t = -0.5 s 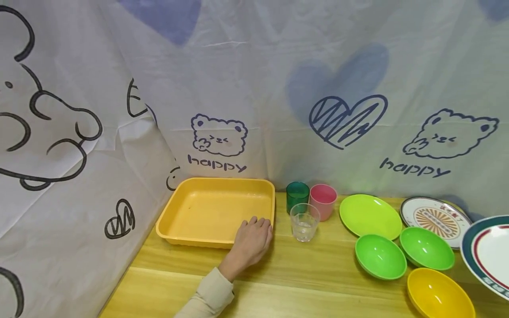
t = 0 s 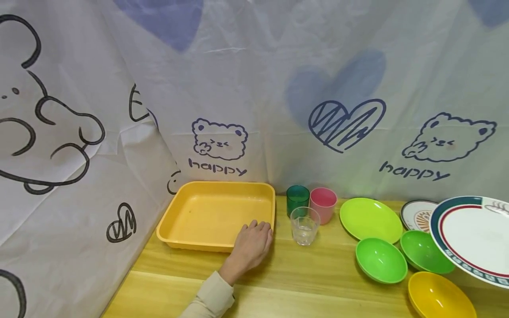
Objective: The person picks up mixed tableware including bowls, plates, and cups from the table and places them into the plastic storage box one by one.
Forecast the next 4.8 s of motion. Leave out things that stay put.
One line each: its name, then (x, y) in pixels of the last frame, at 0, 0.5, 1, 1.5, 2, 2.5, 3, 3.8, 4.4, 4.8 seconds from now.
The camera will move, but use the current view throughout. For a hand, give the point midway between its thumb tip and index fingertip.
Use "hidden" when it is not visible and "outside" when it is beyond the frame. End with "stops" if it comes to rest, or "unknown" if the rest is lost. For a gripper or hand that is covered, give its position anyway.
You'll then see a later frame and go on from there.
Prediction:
white plate with teal and red rim: hidden hidden (411, 213) (382, 210) (356, 206) (338, 210) (328, 209) (316, 211) (310, 215) (305, 214)
left hand: (267, 229) (267, 230) (267, 230) (267, 230) (267, 230) (267, 230) (268, 227) (280, 202) (282, 204) (277, 203)

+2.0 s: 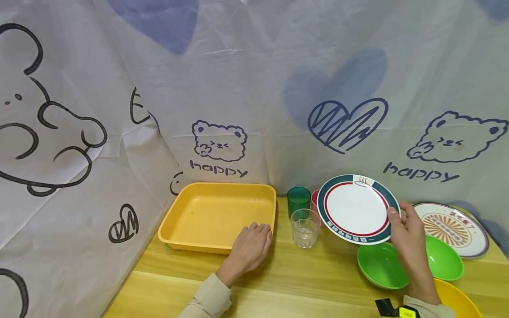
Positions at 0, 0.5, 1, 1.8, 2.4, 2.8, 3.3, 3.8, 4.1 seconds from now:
white plate with teal and red rim: (358, 208) (339, 212) (329, 211) (316, 214) (310, 217) (304, 216) (287, 214) (259, 214) (243, 214)
left hand: (267, 232) (267, 232) (268, 229) (279, 204) (281, 206) (276, 205) (261, 204) (235, 203) (220, 204)
right hand: (385, 203) (366, 203) (356, 202) (342, 204) (335, 207) (331, 203) (342, 197) (352, 198) (358, 201)

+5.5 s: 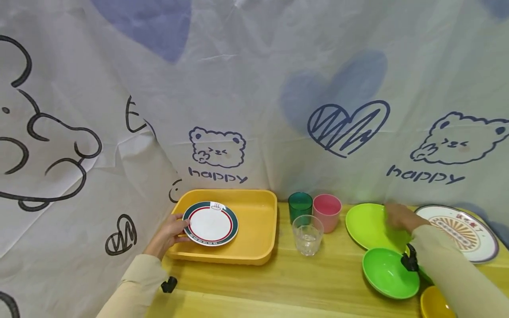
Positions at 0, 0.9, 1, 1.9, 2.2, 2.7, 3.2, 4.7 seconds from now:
lime green plate: hidden hidden hidden hidden (402, 207) (418, 205) (417, 209) (359, 209)
left hand: (191, 217) (188, 222) (189, 223) (188, 218) (189, 212) (202, 200) (214, 197) (255, 195)

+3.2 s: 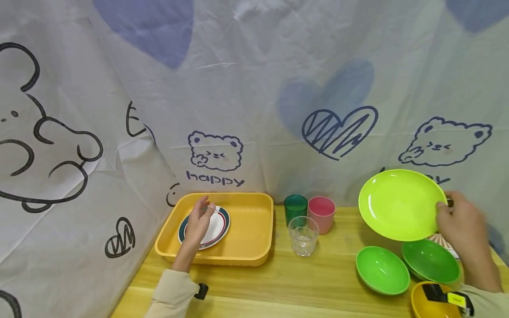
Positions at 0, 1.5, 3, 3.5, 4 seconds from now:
lime green plate: (402, 205) (352, 207) (303, 223) (303, 225) (300, 226)
left hand: (212, 199) (252, 197) (274, 206) stops
right hand: (434, 196) (377, 204) (328, 208) (326, 209) (323, 210)

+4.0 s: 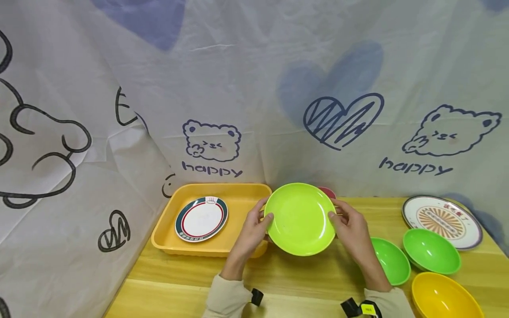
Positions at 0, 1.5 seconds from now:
lime green plate: (300, 219) (215, 212)
left hand: (271, 202) (194, 198)
right hand: (324, 203) (404, 194)

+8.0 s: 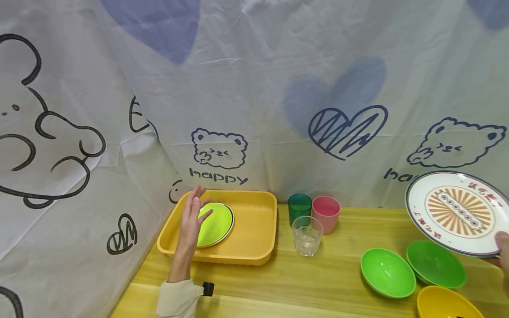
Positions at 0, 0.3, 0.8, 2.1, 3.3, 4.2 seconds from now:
white plate with orange sunburst pattern: (460, 213) (446, 211) (417, 209) (353, 218) (310, 236) (305, 241)
left hand: (201, 189) (209, 191) (220, 193) (253, 203) (274, 216) (275, 221)
right hand: (485, 221) (481, 217) (448, 212) (379, 208) (333, 218) (326, 221)

